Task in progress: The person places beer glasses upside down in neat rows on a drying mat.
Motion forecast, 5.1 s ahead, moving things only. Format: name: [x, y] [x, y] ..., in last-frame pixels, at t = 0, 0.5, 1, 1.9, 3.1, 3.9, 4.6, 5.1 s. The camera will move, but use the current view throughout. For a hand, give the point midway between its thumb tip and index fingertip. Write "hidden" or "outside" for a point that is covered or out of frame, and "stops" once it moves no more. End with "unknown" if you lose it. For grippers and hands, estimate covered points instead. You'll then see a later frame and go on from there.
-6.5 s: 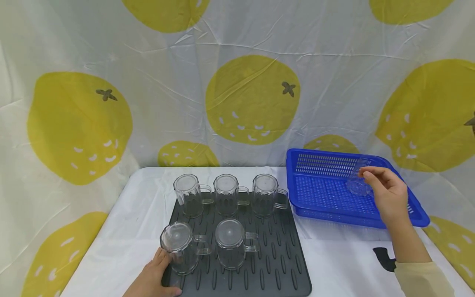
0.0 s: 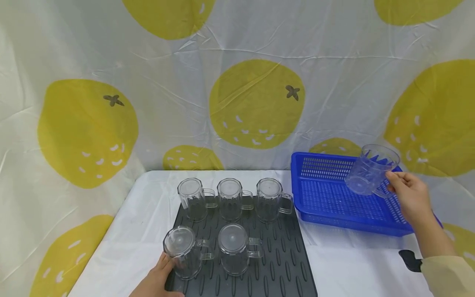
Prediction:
clear glass beer mug: [371, 170] [365, 170] [354, 173] [329, 187] [295, 210] [291, 212] [290, 214] [292, 215]
left hand: [186, 276] [185, 277] [185, 277] [186, 276] [185, 277] [170, 226] [233, 226] [257, 231]
right hand: [393, 176] [390, 177] [380, 184] [360, 198] [327, 219] [322, 220] [322, 223] [325, 224]

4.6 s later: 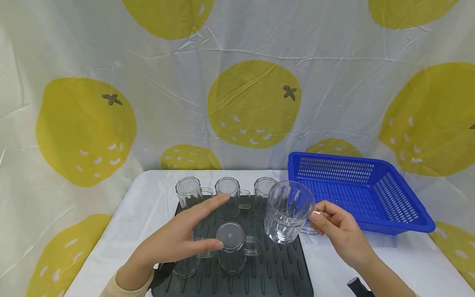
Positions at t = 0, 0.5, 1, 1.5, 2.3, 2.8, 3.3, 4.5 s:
clear glass beer mug: [287, 212] [289, 213] [288, 218] [281, 230] [280, 245] [280, 251] [279, 252] [284, 259]
left hand: [231, 223] [254, 229] [272, 243] [282, 235] [283, 232] [283, 231] [284, 231] [291, 245]
right hand: [318, 220] [321, 221] [317, 225] [312, 238] [314, 251] [311, 265] [313, 269] [322, 238]

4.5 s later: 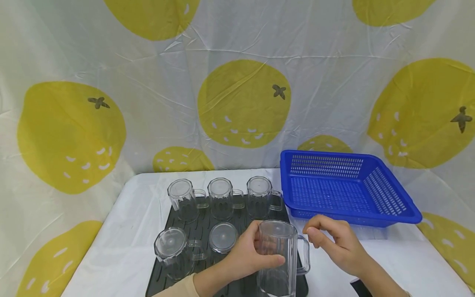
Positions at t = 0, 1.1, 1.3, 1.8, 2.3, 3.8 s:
right hand: [314, 234] [302, 225] [300, 230] [300, 240] [298, 244] [299, 247]

